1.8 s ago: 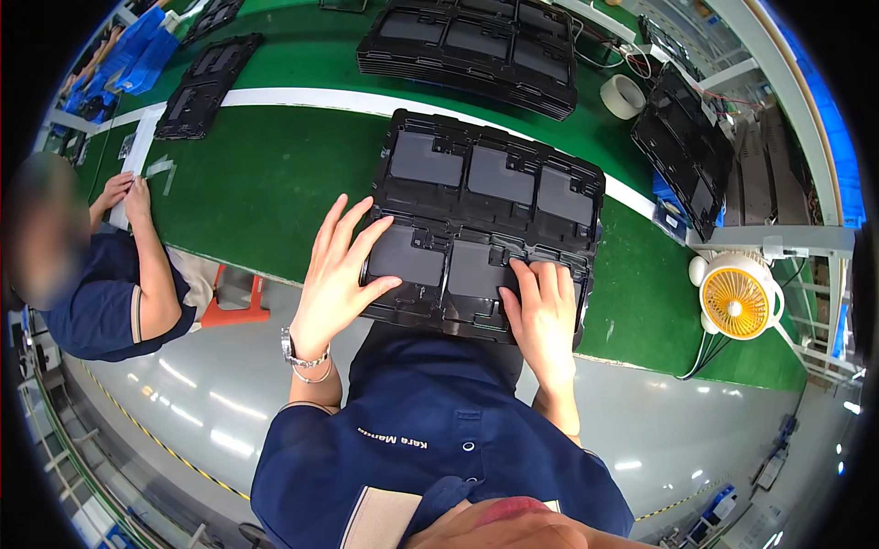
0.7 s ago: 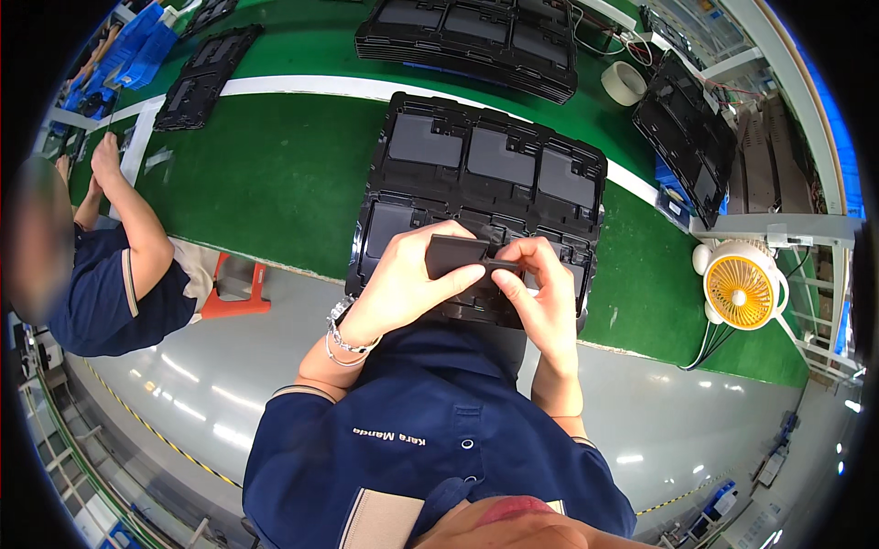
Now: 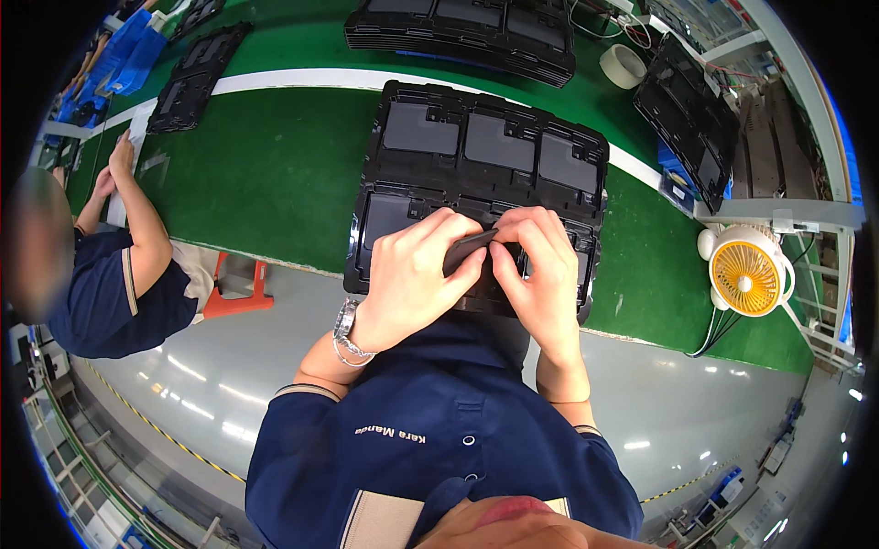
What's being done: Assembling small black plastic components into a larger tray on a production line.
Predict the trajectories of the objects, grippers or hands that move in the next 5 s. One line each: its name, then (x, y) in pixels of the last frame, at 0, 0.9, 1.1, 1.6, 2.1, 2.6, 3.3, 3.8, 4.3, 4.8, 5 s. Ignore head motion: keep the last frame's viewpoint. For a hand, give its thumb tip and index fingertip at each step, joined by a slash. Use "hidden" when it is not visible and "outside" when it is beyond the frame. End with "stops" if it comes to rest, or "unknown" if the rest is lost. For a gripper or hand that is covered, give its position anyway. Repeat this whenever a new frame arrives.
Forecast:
flat black notched plate: (467, 247) (467, 250) (464, 252) (460, 250) (463, 252) (467, 256) (469, 256) (472, 258) (487, 262) (490, 247) (504, 255)
flat black notched plate: hidden (578, 266) (578, 266) (578, 266) (578, 266) (578, 266) (578, 266) (578, 266) (578, 266) (547, 258) (552, 260)
left hand: (481, 250)/(471, 235) (474, 251)/(463, 233) (473, 252)/(462, 236) (473, 253)/(462, 239) (476, 262)/(467, 249) (479, 262)/(467, 247) (484, 265)/(474, 250) (484, 264)/(473, 253) (472, 244)/(478, 240) (465, 222)/(461, 201) (478, 238)/(479, 210)
right hand: (496, 247)/(504, 237) (492, 249)/(503, 242) (485, 254)/(494, 246) (479, 259)/(483, 250) (483, 262)/(483, 255) (487, 262)/(494, 257) (490, 266)/(493, 261) (490, 266)/(493, 261) (550, 238)/(549, 228) (549, 236)/(555, 226) (557, 240)/(559, 230)

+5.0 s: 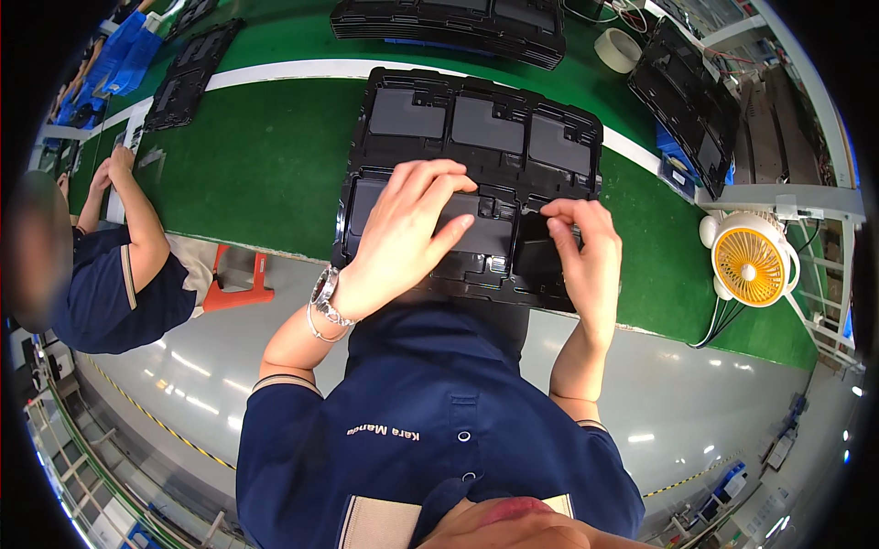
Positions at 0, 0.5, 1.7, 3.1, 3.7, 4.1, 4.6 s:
flat black notched plate: (541, 242) (537, 253) (471, 243) (453, 240) (430, 230) (437, 238) (441, 241)
left hand: (466, 221)/(466, 192) (492, 258)/(496, 219) (483, 253)/(474, 231) (470, 246)/(458, 233) (448, 242)/(439, 228) (449, 246)/(440, 229) (454, 248)/(445, 232)
right hand: (549, 223)/(551, 212) (537, 241)/(545, 222) (499, 247)/(507, 242) (476, 243)/(477, 241) (467, 240)/(468, 229) (462, 244)/(472, 236) (468, 246)/(478, 241)

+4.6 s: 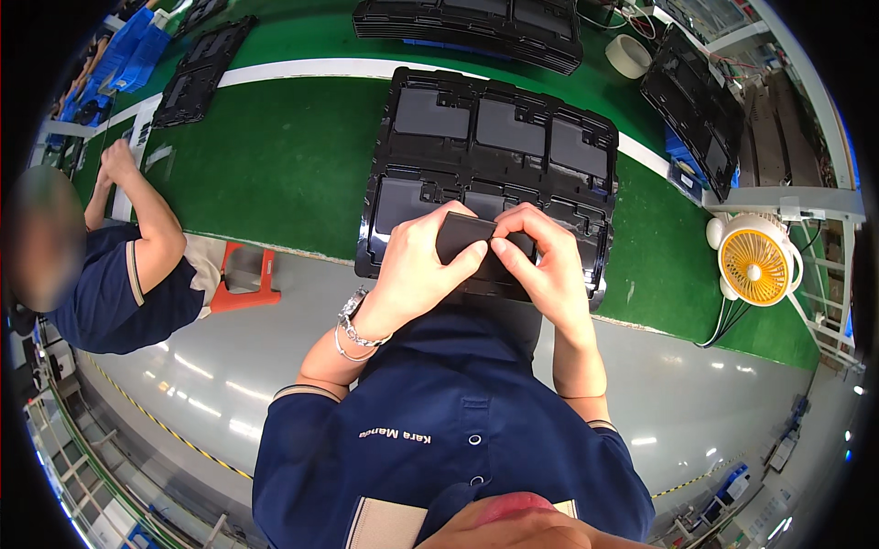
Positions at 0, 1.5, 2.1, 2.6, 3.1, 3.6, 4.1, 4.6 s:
flat black notched plate: hidden hidden (494, 226) (494, 226) (494, 226) (506, 227) (519, 204) (495, 123)
flat black notched plate: (468, 239) (461, 239) (541, 248) (567, 236) (570, 235) (576, 236) (599, 237) (590, 172)
black six-slot plastic tray: (496, 178) (496, 178) (496, 178) (496, 178) (496, 178) (501, 170) (497, 141) (480, 78)
left hand: (481, 246)/(471, 230) (475, 245)/(466, 234) (437, 232)/(435, 201) (370, 222)/(356, 187) (375, 220)/(365, 179) (378, 246)/(362, 174) (341, 218)/(343, 130) (323, 165)/(320, 88)
right hand: (495, 244)/(504, 239) (488, 247)/(483, 234) (582, 256)/(578, 239) (597, 246)/(599, 231) (604, 239)/(611, 220) (604, 242)/(608, 215) (648, 248)/(643, 218) (632, 214)/(626, 185)

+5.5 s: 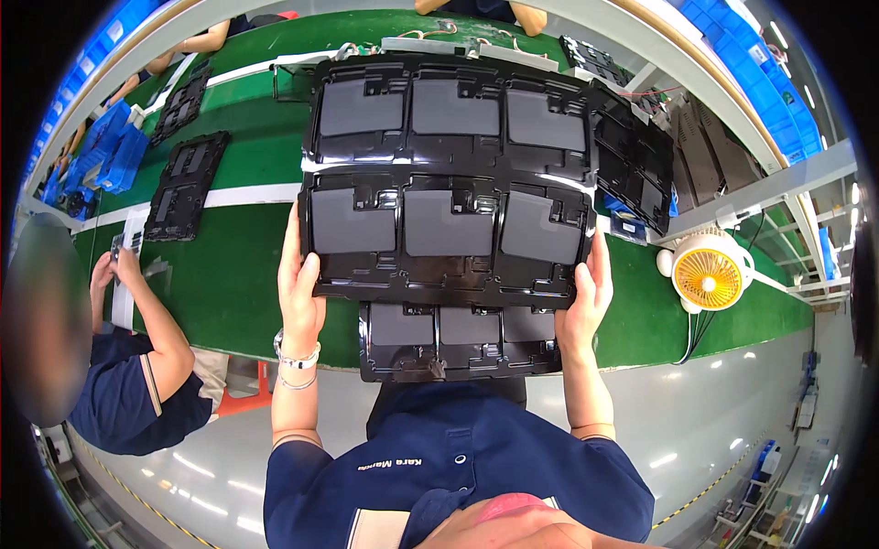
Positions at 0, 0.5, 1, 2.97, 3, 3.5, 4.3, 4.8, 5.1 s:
flat black notched plate: (448, 225) (437, 126) (426, 112) (418, 114) stops
flat black notched plate: (541, 229) (507, 132) (487, 120) (476, 118) stops
black six-slot plastic tray: (450, 173) (437, 98) (426, 96) (418, 95) stops
flat black notched plate: hidden (402, 241) (402, 241) (402, 241) (402, 241) (402, 241) (402, 241) (413, 256) (410, 277)
left hand: (316, 253)/(298, 206) (329, 150)/(324, 119) (345, 126)/(337, 108) (332, 128)/(327, 114) (332, 128)/(327, 114) (333, 129)/(328, 115) (360, 129)/(345, 96) (391, 246)/(357, 202) (410, 277)/(410, 262)
right hand: (576, 263)/(594, 227) (539, 148)/(546, 130) (515, 132)/(517, 120) (502, 140)/(498, 119) (502, 139)/(498, 119) (444, 132)/(449, 114) (434, 262)/(434, 229) (432, 250)/(441, 239) (443, 275)/(450, 261)

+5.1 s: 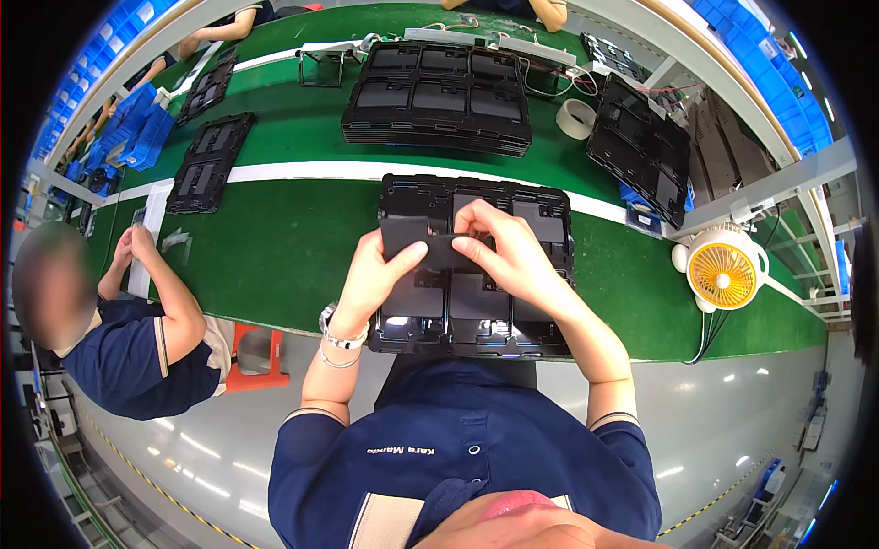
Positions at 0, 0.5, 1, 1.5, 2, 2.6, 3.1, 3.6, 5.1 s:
flat black notched plate: (423, 244) (415, 298) (444, 314) (451, 317) (408, 243) (431, 215) stops
left hand: (424, 245)/(425, 232) (423, 294)/(426, 286) (443, 313)/(445, 306) (450, 316)/(452, 306) (420, 245)/(414, 232) (442, 218)/(430, 214) (445, 223)/(431, 219) stops
right hand: (455, 243)/(464, 231) (726, 480)/(728, 451) outside outside (457, 240)/(443, 232) (458, 217)/(459, 205) (458, 223)/(462, 215) stops

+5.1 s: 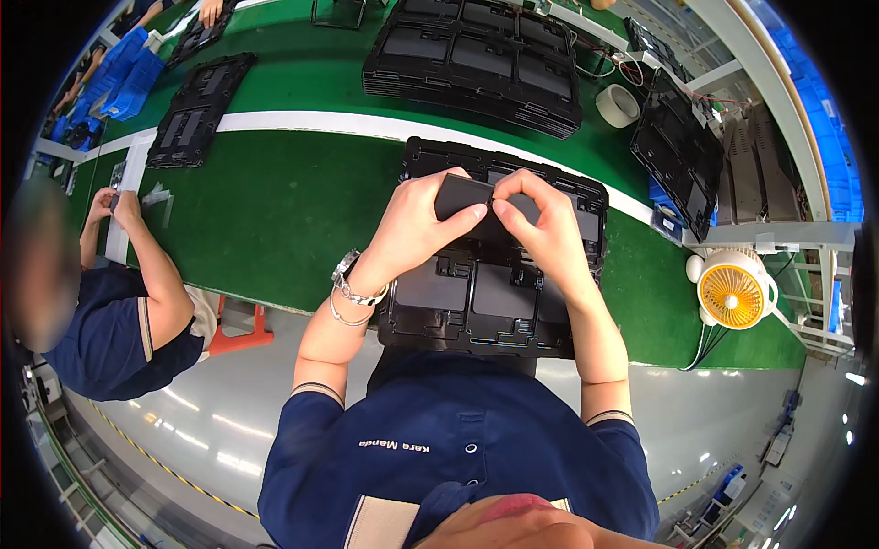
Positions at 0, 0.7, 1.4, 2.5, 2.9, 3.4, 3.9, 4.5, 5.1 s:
flat black notched plate: (468, 200) (461, 199) (459, 194) (452, 191) hidden hidden hidden hidden hidden
flat black notched plate: hidden hidden hidden (518, 185) (470, 199) (466, 197) (468, 201) (461, 196) (458, 198)
left hand: (484, 212)/(466, 204) (476, 208)/(457, 205) (473, 198)/(455, 201) (445, 172)/(438, 147) (476, 204)/(465, 193) (477, 207)/(461, 191) (478, 211)/(464, 195) (471, 205)/(456, 192) (471, 206)/(455, 199)
right hand: (496, 210)/(502, 204) (482, 208)/(482, 204) (490, 196)/(480, 194) (520, 178)/(525, 166) (501, 190)/(500, 170) (490, 204)/(495, 196) (491, 206)/(496, 203) (483, 199)/(487, 195) (477, 204)/(476, 200)

